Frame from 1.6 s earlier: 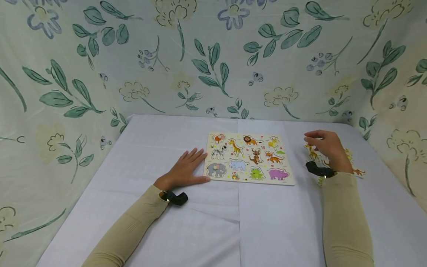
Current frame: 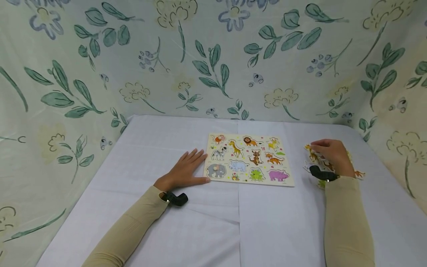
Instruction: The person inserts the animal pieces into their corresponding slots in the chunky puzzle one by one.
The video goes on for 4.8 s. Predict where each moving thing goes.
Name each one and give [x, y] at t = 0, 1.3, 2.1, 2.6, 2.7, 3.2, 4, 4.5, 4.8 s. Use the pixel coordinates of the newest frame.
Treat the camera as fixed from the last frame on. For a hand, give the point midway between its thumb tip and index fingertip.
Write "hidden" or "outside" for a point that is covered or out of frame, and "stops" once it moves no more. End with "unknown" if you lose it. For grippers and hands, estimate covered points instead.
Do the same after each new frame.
yellow giraffe puzzle piece: [312, 155] [312, 156] [311, 155] [311, 154] [310, 153] [305, 150] [298, 148] [293, 147] [289, 147]
right hand: [316, 146] [316, 151] [316, 152] [315, 150] [315, 150] [310, 147] [301, 144] [296, 142] [291, 142]

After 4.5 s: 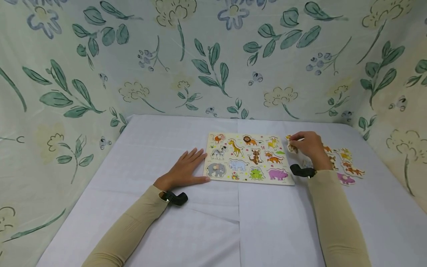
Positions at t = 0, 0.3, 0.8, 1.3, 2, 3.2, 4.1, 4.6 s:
yellow giraffe puzzle piece: [292, 145] [289, 145] [280, 145] [274, 142] [264, 139] [255, 140] [247, 141] [242, 145]
right hand: [295, 141] [291, 141] [284, 141] [278, 139] [266, 136] [257, 136] [249, 138] [244, 142]

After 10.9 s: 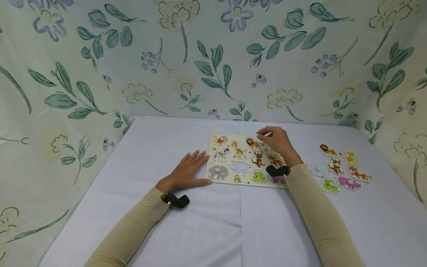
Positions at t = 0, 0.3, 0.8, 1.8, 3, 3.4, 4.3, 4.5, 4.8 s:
right hand: [262, 135] [272, 133] [283, 134] [300, 132] [318, 133] [325, 134] [331, 138] [331, 140] [332, 143]

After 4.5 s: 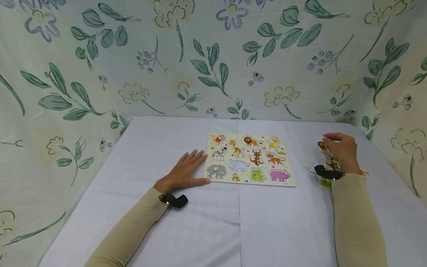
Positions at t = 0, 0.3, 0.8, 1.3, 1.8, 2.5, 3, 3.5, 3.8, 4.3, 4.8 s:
orange lion puzzle piece: [324, 147] [324, 147] [324, 147] [324, 147] [324, 147] [323, 147] [323, 147] [322, 147] [321, 146] [316, 142] [309, 141]
right hand: [329, 137] [330, 140] [330, 142] [330, 144] [330, 145] [328, 145] [329, 144] [328, 144] [327, 143] [321, 140] [313, 137]

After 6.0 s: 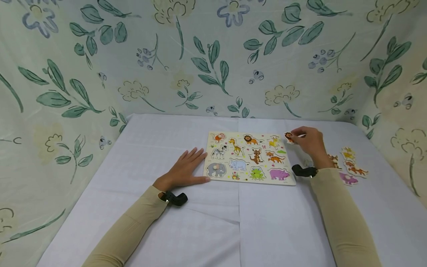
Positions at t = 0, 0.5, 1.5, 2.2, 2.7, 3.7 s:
orange lion puzzle piece: [292, 138] [284, 138] [274, 132] [267, 129] [261, 129] [256, 134]
right hand: [297, 135] [288, 134] [277, 130] [271, 127] [264, 127] [259, 132]

